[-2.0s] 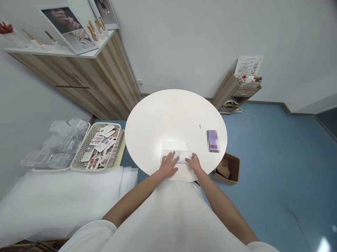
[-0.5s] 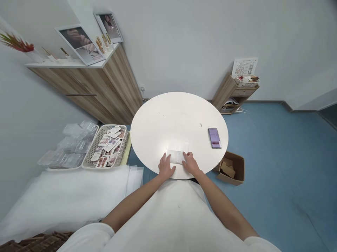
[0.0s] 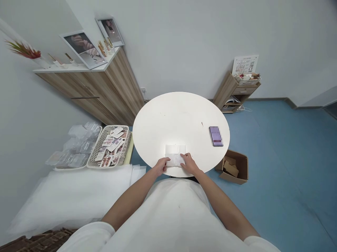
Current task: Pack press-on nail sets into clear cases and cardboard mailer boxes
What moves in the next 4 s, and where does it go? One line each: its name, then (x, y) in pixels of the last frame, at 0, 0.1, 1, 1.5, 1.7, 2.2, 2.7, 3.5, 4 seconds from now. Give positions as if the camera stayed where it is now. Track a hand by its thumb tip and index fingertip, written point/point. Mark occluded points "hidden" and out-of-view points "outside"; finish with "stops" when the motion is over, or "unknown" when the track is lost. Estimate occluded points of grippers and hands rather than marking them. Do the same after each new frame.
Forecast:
white foam-wrapped nail case: (175, 158) (175, 158) (178, 157) (179, 157) (178, 156) (179, 163) (179, 155) (180, 155) (155, 143)
left hand: (170, 160)/(168, 161) (170, 161)/(168, 162) (180, 167)/(182, 166) (179, 165)/(181, 159) (178, 164)/(180, 158) (182, 169)/(181, 163) (179, 161)/(177, 157) (178, 157)/(173, 156) (152, 149)/(150, 146)
right hand: (182, 165)/(181, 155) (182, 165)/(181, 155) (181, 158)/(180, 155) (182, 166)/(180, 155) (181, 171)/(177, 157) (182, 173)/(180, 164) (183, 160)/(185, 160) (184, 162)/(183, 156) (158, 151)/(158, 144)

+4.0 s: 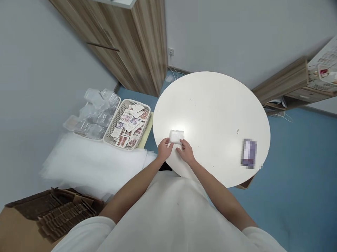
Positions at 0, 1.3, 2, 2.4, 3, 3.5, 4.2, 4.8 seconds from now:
white foam-wrapped nail case: (176, 137) (166, 124) stops
brown cardboard mailer box: (18, 231) (18, 231) (18, 231) (18, 231) (47, 232) (31, 245) (44, 248) (86, 215)
left hand: (173, 143)/(170, 139) (165, 153)/(164, 148) (121, 213)/(118, 200) outside outside outside outside outside
right hand: (178, 149)/(180, 140) (181, 155)/(181, 145) (135, 192)/(132, 188) (57, 249)/(48, 233) (59, 232)/(56, 228) outside outside/(48, 239) (97, 244)/(102, 224)

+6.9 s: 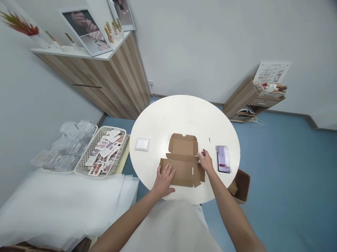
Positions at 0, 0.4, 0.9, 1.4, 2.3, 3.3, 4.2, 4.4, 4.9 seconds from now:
brown cardboard mailer box: (182, 163) (179, 162) (179, 167) (173, 173) (171, 176) (170, 175) (174, 173) (174, 173) (180, 173)
left hand: (176, 188)/(176, 169) (172, 180)/(174, 161) (171, 187)/(176, 163) (156, 186)/(151, 168) (159, 184)/(158, 176) (158, 198)/(161, 168) (163, 200)/(165, 169) (164, 200)/(165, 169) (171, 199)/(166, 171)
right hand: (199, 154)/(203, 149) (196, 153)/(193, 152) (192, 168)/(196, 157) (180, 194)/(182, 172) unknown

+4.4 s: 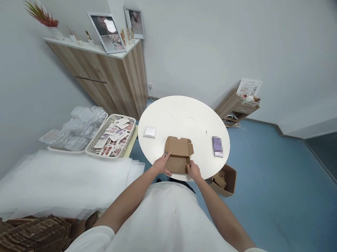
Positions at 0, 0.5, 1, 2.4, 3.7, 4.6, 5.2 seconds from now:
white foam-wrapped nail case: (150, 132) (150, 132) (150, 132) (150, 132) (194, 145) (196, 151) (196, 148)
brown cardboard mailer box: (179, 156) (183, 156) (192, 148) (195, 142) stops
left hand: (171, 177)/(171, 153) (177, 175)/(172, 154) (189, 165)/(182, 151) (146, 137)/(141, 133) (188, 149)/(188, 145) (192, 155)/(189, 147) (185, 133)/(185, 138)
right hand: (188, 165)/(189, 165) (192, 166)/(192, 164) (199, 162)/(201, 156) (158, 141)/(160, 137) (198, 152)/(197, 149) (199, 158)/(198, 152) (214, 139)/(206, 141)

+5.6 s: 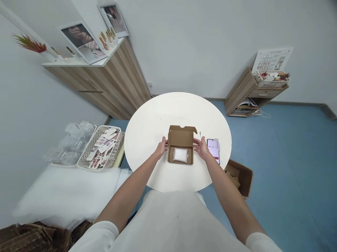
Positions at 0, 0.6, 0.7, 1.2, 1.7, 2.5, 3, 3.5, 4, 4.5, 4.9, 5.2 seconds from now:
brown cardboard mailer box: (181, 146) (180, 154) (180, 156) (181, 157) (179, 158) (179, 157) (180, 155) (181, 152) (180, 153) (179, 160) (176, 165) (178, 165)
left hand: (164, 138)/(172, 142) (162, 146)/(170, 146) (163, 149)/(170, 149) (173, 167)/(172, 158) (168, 161)/(169, 163) (169, 174)/(167, 159) (168, 160)/(169, 152) (168, 155)/(169, 148) (167, 150)/(169, 151) (165, 161)/(166, 155) (165, 174)/(161, 163) (166, 173)/(161, 163)
right hand: (204, 137)/(191, 139) (201, 147)/(191, 147) (199, 151)/(191, 151) (188, 168)/(188, 161) (189, 166)/(188, 160) (186, 175)/(188, 164) (195, 160)/(193, 153) (194, 150)/(194, 158) (194, 151)/(191, 152) (190, 163)/(190, 156) (182, 177)/(187, 164) (181, 174)/(187, 165)

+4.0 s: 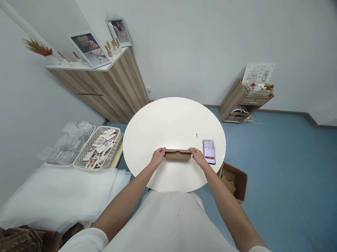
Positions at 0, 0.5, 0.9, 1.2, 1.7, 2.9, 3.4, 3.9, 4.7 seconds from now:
brown cardboard mailer box: (177, 155) (176, 162) (173, 168) (176, 167) (181, 170) (236, 188) (236, 188) hidden hidden
left hand: (165, 149)/(167, 150) (164, 160)/(165, 155) (163, 173)/(160, 163) (164, 173)/(160, 163) (169, 175)/(165, 165) (240, 194)/(235, 185) (200, 181)/(196, 174) (141, 191)/(140, 185) (95, 185)/(92, 179)
right hand: (191, 150)/(188, 151) (187, 162)/(187, 156) (179, 176)/(185, 164) (178, 174)/(184, 165) (181, 180)/(189, 171) (259, 206)/(261, 202) (215, 176)/(212, 170) (151, 186)/(149, 185) (104, 172)/(104, 170)

